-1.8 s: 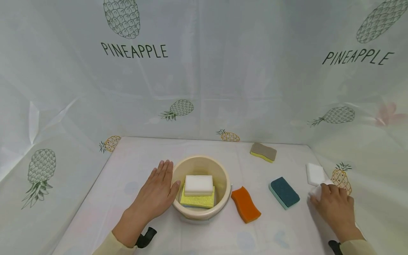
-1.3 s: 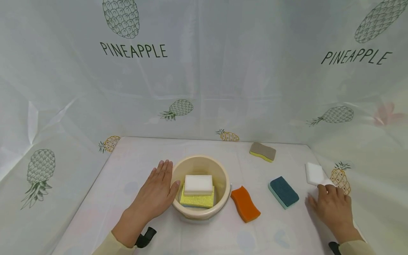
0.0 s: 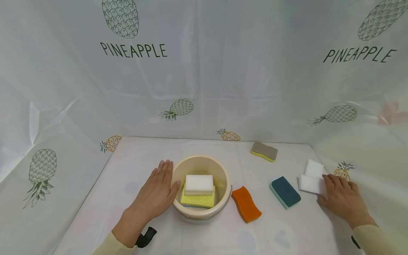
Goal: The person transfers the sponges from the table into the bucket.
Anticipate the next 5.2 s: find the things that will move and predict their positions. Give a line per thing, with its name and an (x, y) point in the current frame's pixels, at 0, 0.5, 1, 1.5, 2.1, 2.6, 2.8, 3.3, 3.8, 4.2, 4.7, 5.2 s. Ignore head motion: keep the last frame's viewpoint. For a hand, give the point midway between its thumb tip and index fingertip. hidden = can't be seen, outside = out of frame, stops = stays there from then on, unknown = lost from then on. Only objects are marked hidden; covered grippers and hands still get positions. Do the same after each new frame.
white foam sponge: (312, 184) (311, 184) (302, 173) (285, 163) (263, 157) (234, 154) (223, 155) (203, 164) (200, 172) (199, 181) stops
right hand: (327, 189) (328, 190) (319, 181) (300, 170) (275, 161) (246, 158) (236, 159) (215, 167) (210, 174) (210, 174) (229, 159) (268, 149)

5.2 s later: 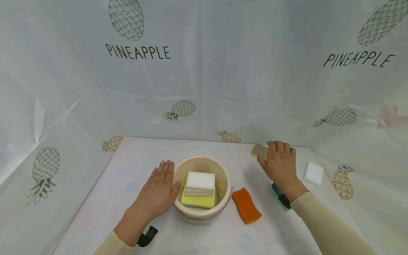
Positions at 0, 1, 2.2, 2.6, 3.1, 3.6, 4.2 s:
white foam sponge: (313, 174) (312, 167) (317, 172) (317, 173) (315, 169) (309, 162) (290, 156)
right hand: (268, 150) (313, 177) (326, 186) (326, 188) (326, 183) (321, 176) (304, 166)

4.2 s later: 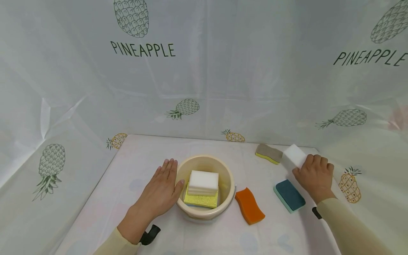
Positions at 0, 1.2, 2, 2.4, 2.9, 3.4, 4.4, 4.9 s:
white foam sponge: (296, 157) (240, 149) (205, 170) (203, 176) stops
right hand: (310, 168) (255, 155) (218, 171) (215, 173) (221, 169) (258, 162) (301, 191) (300, 201)

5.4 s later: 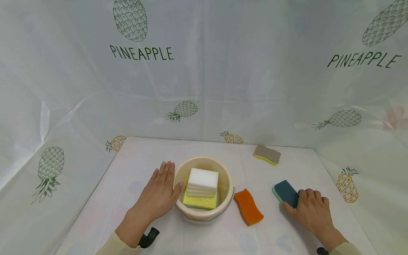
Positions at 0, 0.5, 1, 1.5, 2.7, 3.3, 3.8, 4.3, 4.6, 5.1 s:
teal scouring sponge: (287, 195) (284, 188) (274, 174) (258, 160) (203, 185) (200, 191) (199, 199) stops
right hand: (299, 205) (296, 197) (285, 181) (268, 166) (209, 188) (206, 194) (206, 196) (208, 194) (215, 185) (247, 163)

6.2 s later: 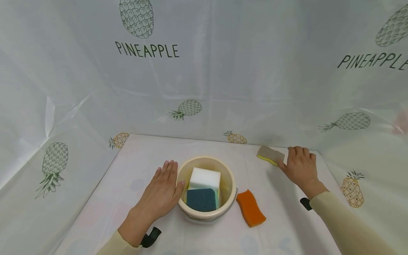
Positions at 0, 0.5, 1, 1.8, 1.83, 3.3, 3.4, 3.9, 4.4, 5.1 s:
gray and yellow sponge: (270, 156) (270, 156) (270, 155) (269, 155) (269, 155) (252, 145) (247, 145) (220, 158) (205, 170) (205, 175)
right hand: (290, 157) (289, 158) (282, 159) (281, 162) (281, 162) (264, 151) (259, 151) (231, 164) (216, 175) (216, 174)

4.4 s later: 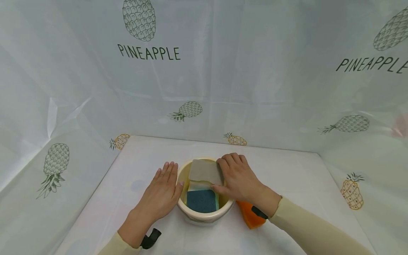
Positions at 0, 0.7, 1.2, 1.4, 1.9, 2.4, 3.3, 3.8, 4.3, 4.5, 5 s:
orange wavy sponge: (251, 215) (251, 215) (251, 215) (251, 215) (251, 215) (249, 209) (256, 198) (258, 195) (262, 185) (263, 183) (261, 166)
right hand: (216, 177) (216, 176) (243, 171) (250, 176) (256, 195) (251, 215) (265, 205) (268, 202) (274, 191) (275, 189) (274, 173)

